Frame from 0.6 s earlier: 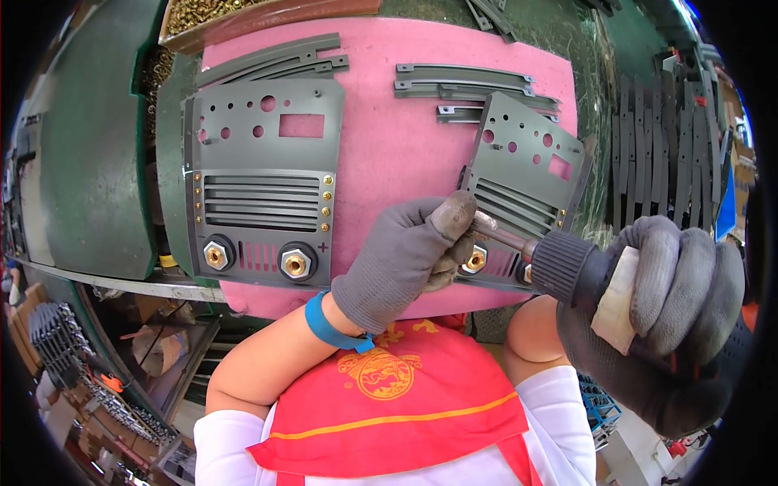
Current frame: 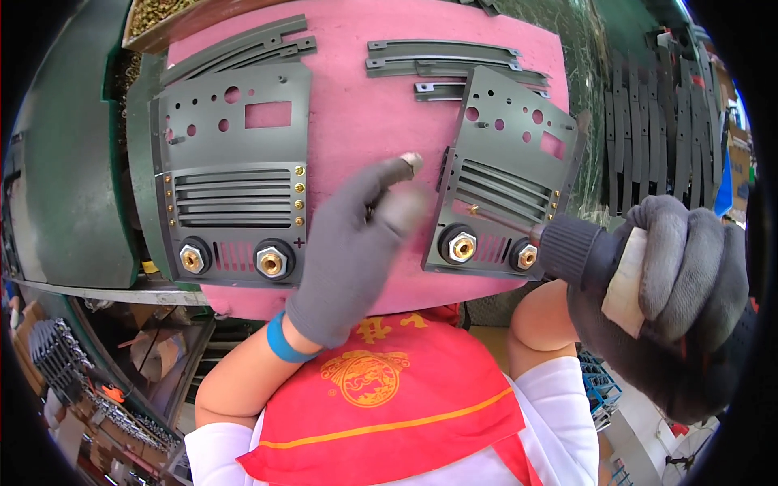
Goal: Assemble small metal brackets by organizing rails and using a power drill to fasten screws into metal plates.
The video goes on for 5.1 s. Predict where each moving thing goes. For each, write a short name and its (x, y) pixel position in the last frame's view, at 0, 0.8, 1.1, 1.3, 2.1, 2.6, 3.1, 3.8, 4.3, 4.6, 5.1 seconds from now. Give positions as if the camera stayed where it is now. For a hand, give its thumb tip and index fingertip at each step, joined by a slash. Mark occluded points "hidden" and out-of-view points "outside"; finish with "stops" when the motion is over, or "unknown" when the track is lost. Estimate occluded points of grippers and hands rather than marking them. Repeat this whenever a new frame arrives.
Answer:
black and orange power drill: (638, 275) (578, 245) (571, 247) (572, 248) (628, 294) (638, 264) (607, 222) (578, 210) (577, 221) (639, 256) (634, 256)
small brass screw: (473, 209) (449, 206) hidden hidden hidden hidden (448, 206) (448, 206) hidden hidden hidden
small brass screw: hidden hidden hidden (424, 211) (447, 209) (466, 196) (462, 188) (453, 188) hidden hidden hidden
left hand: (431, 212)/(423, 171) (444, 228)/(435, 191) (446, 231)/(438, 190) (419, 219)/(427, 189) (413, 152)/(452, 220) (441, 208)/(434, 161) (446, 218)/(439, 168) (450, 223)/(436, 186) (416, 202)/(426, 179) (424, 161)/(453, 181) (429, 153)/(465, 207)
right hand: (671, 434)/(679, 355) (615, 368)/(632, 283) (570, 350)/(596, 276) (556, 342)/(583, 277) (701, 409)/(701, 376) (695, 394)/(704, 330) (699, 337)/(675, 234) (702, 294)/(652, 210) (604, 328)/(600, 247) (706, 405)/(709, 334) (705, 408)/(708, 346)

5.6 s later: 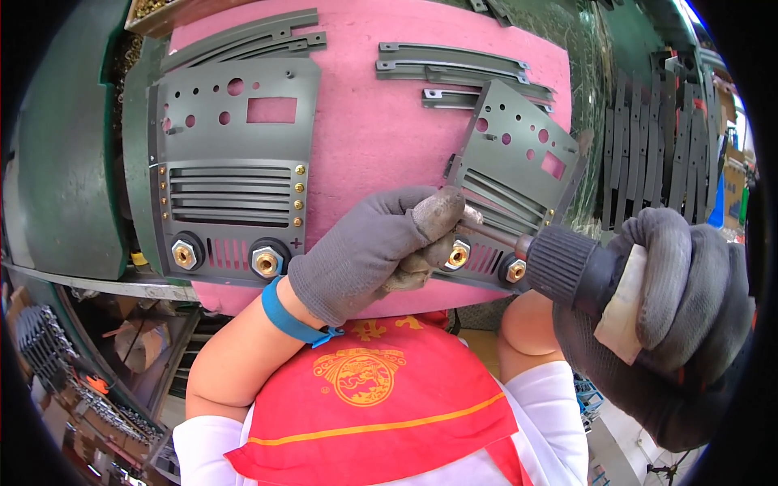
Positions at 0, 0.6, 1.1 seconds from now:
black and orange power drill: (632, 298) (615, 234) (603, 210)
left hand: (450, 180)/(481, 230) (445, 226)/(436, 169) (442, 221)/(440, 166)
right hand: (679, 428)/(685, 378) (693, 357)/(686, 271) (697, 280)/(677, 224)

